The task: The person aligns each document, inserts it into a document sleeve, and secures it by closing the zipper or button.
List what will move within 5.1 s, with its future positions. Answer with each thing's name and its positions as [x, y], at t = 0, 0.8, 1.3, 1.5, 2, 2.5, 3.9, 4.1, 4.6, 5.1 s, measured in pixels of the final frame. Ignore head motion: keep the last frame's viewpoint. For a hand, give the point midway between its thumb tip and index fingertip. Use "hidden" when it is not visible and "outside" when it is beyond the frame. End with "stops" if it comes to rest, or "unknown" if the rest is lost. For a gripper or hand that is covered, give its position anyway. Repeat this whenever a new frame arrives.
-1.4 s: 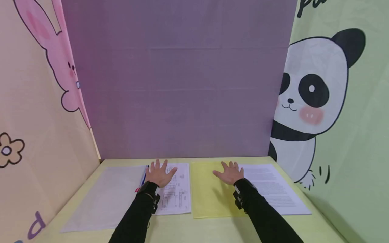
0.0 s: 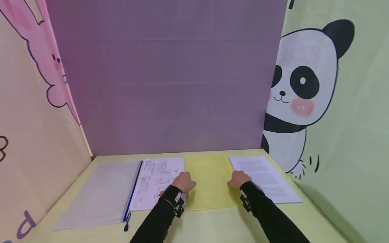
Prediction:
yellow zippered document sleeve: [210, 181] [210, 181] [209, 182] [204, 181] [194, 180] [189, 185] stops
left hand: [192, 183] [192, 189] [188, 186] [185, 185] [174, 180] [163, 184] [185, 203] stops
right hand: [233, 182] [235, 185] [230, 186] [225, 184] [210, 185] [203, 205] [180, 222] stops

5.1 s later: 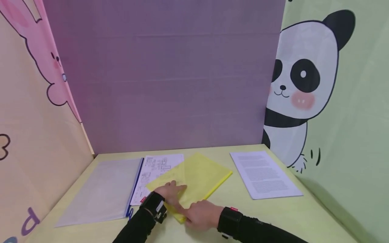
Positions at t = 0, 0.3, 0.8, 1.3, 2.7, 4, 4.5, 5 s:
right hand: [182, 216] [187, 220] [188, 220] [189, 221] [193, 219] [199, 213] stops

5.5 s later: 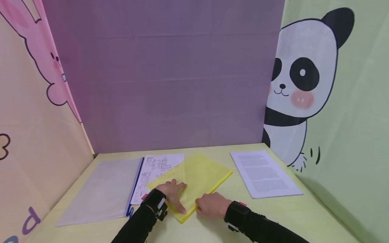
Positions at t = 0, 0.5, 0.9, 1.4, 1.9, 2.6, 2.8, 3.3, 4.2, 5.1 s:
right hand: [200, 211] [202, 209] [202, 208] [202, 208] [203, 207] [204, 206] [204, 206] [206, 204] [210, 200] [211, 202]

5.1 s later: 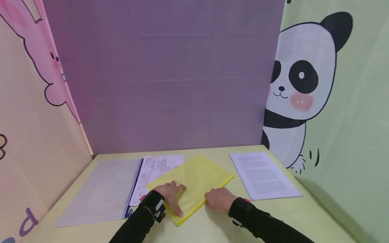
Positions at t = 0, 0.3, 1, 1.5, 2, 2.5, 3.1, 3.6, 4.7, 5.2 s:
right hand: [210, 203] [213, 200] [215, 199] [215, 198] [215, 198] [218, 196] [221, 194] [221, 193] [225, 189] [229, 187]

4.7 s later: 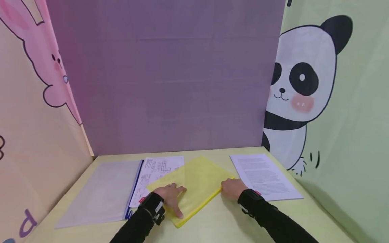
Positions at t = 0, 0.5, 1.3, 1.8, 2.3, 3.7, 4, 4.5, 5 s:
left hand: [185, 202] [185, 202] [184, 204] [184, 203] [184, 203] [189, 203] [192, 200] [193, 204] [196, 201]
right hand: [226, 190] [230, 188] [234, 187] [236, 184] [239, 183] [216, 191] [203, 204] [209, 206] [213, 197]

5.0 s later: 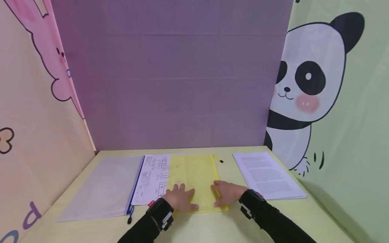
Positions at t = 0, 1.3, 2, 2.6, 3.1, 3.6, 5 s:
yellow zippered document sleeve: [194, 182] [195, 182] [195, 182] [195, 182] [195, 182] [194, 182] [186, 183]
white printed text document: [267, 174] [267, 174] [262, 175] [260, 174] [255, 174] [245, 159] [247, 153]
left hand: [197, 199] [196, 199] [196, 199] [196, 200] [196, 200] [194, 200] [212, 198]

